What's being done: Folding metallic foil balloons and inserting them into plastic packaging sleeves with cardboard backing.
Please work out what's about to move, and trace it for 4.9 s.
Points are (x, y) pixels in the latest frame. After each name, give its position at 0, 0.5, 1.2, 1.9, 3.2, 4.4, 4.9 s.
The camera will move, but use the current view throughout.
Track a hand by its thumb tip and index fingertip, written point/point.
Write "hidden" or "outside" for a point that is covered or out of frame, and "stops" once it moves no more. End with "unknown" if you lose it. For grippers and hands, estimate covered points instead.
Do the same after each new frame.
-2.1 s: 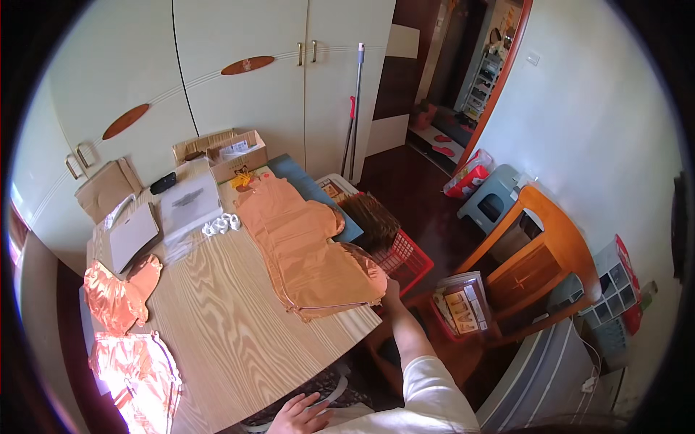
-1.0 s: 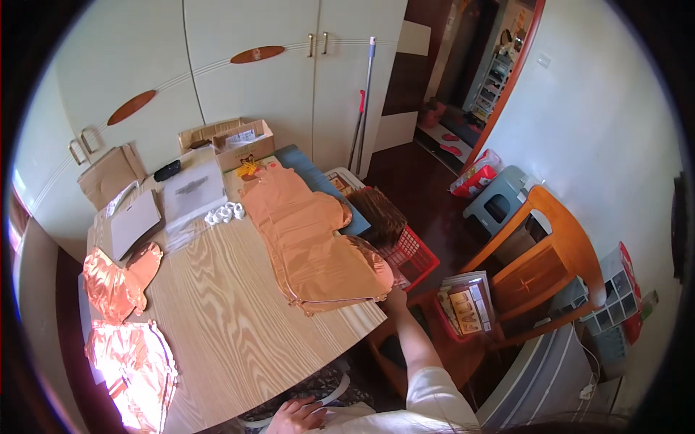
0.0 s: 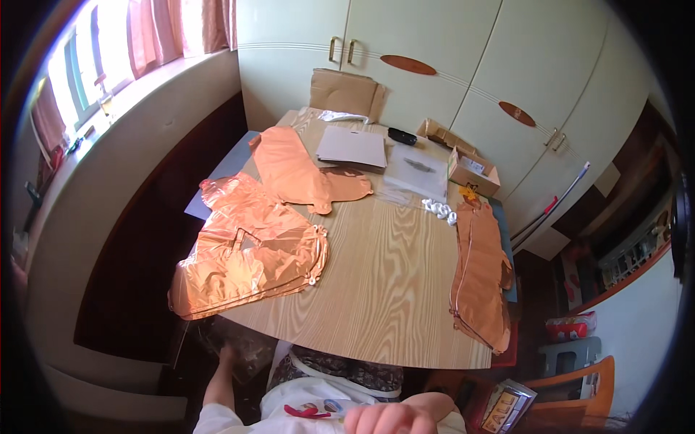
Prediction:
copper foil letter A balloon: (255, 255) (255, 255) (245, 243) (131, 201) (331, 268) (400, 282) (318, 314)
left hand: (237, 346)/(231, 343) (288, 331)/(294, 318) (282, 275)/(281, 255) (104, 161)/(97, 169) (309, 187)/(309, 192) (428, 304)/(439, 279) (449, 307)/(457, 289)
right hand: outside outside (301, 279)/(298, 257) (300, 277)/(298, 254) (379, 299)/(374, 294) (461, 298)/(465, 292) (485, 292)/(484, 297)

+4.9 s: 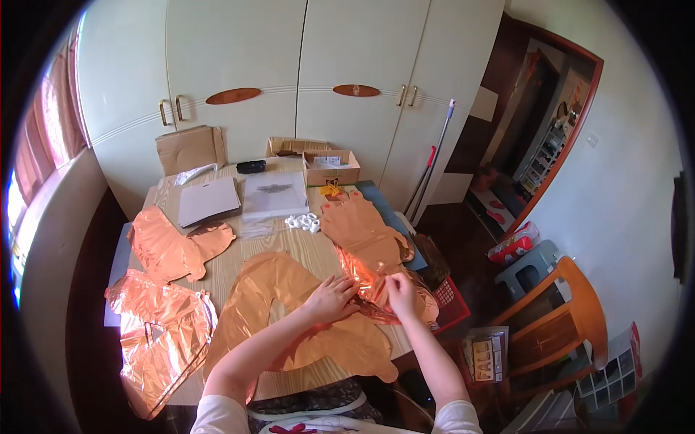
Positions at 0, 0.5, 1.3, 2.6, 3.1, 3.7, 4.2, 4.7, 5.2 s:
copper foil letter F balloon: (371, 252) (425, 233) (301, 315) (284, 320) (273, 305) stops
left hand: (357, 306)/(357, 285) (355, 301)/(352, 287) (264, 294)/(256, 283) (282, 328)/(272, 295) unknown
right hand: (387, 275)/(389, 279) (440, 243)/(439, 245) (283, 375)/(288, 368) (328, 350)/(326, 328) (327, 355)/(323, 332) (197, 288)/(195, 274) (187, 270)/(189, 269) (186, 260)/(190, 260) (186, 266)/(186, 265)

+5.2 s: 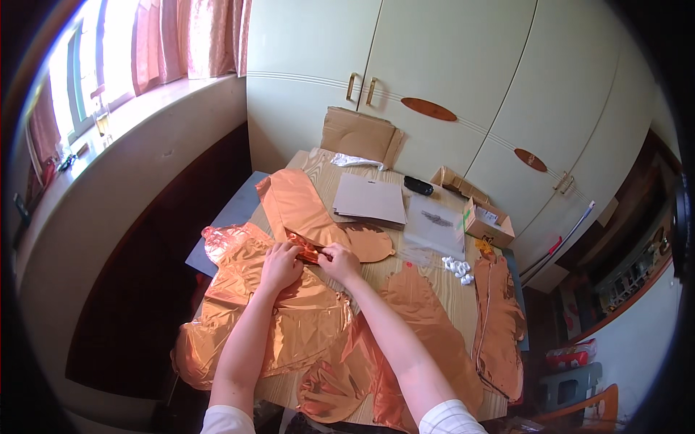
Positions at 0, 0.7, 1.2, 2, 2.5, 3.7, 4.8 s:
copper foil letter L balloon: (307, 219) (308, 218) (321, 187) (475, 178) (447, 366) (432, 369) (443, 380)
left hand: (297, 262)/(301, 246) (304, 266)/(307, 236) (315, 269)/(314, 250) (309, 264)/(306, 252) (387, 324)/(379, 306) (403, 368)/(417, 335) (408, 370)/(421, 337)
right hand: (321, 253)/(320, 251) (316, 252)/(325, 252) (356, 188)/(356, 187) (497, 189)/(498, 173) (414, 423)/(409, 413) (435, 352)/(434, 337) unknown

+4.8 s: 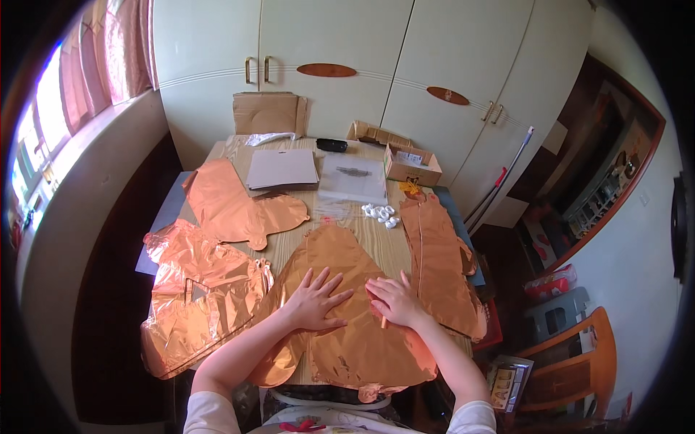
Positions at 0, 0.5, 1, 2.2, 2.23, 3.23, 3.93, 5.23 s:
copper foil letter F balloon: hidden hidden (391, 289) (357, 293) (358, 294) (360, 305) stops
left hand: (346, 323)/(352, 288) (345, 324)/(351, 289) (343, 323)/(349, 289) (343, 324)/(338, 288) (343, 324)/(338, 288) (352, 309)/(364, 283) (351, 324)/(363, 283) (351, 332)/(370, 290)

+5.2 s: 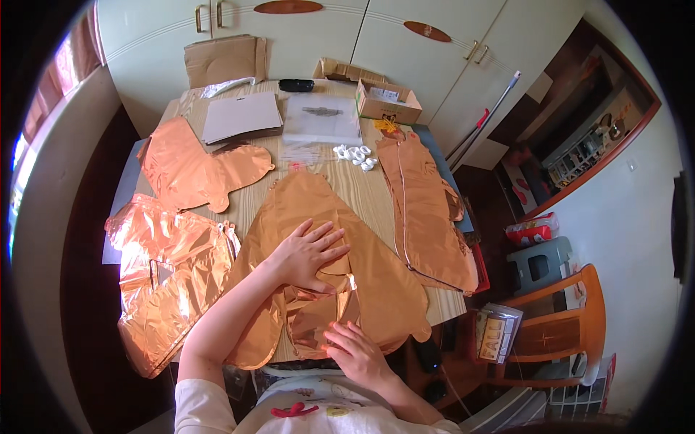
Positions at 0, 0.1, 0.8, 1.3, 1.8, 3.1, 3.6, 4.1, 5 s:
copper foil letter F balloon: (339, 264) (339, 264) (339, 264) (339, 264) (339, 264) (375, 327) (381, 324) (332, 324) (330, 323)
right hand: (332, 353)/(330, 348) (330, 355)/(329, 348) (350, 330)/(354, 300) (346, 335)/(347, 300) (343, 344)/(334, 309) (368, 363)/(357, 342) (380, 356)/(383, 346) (344, 367)/(342, 362) (353, 341)/(352, 309)

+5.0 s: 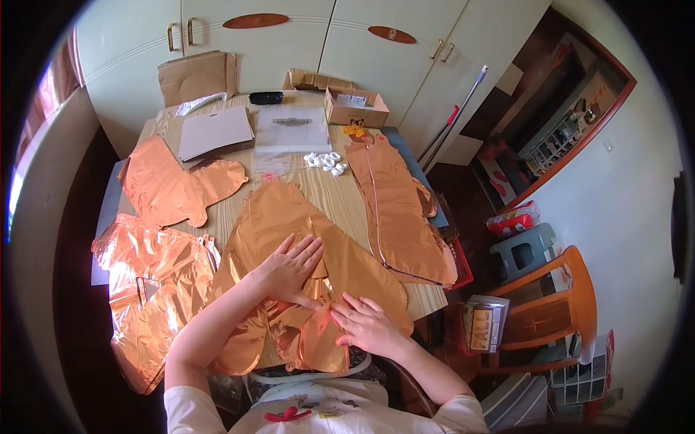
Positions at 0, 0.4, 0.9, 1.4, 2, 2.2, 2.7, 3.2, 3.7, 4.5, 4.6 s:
right hand: (338, 342)/(334, 311) (341, 345)/(327, 302) (334, 330)/(328, 301) (341, 344)/(331, 309) (352, 364)/(348, 356) (349, 340)/(347, 314) (327, 306)/(324, 282) stops

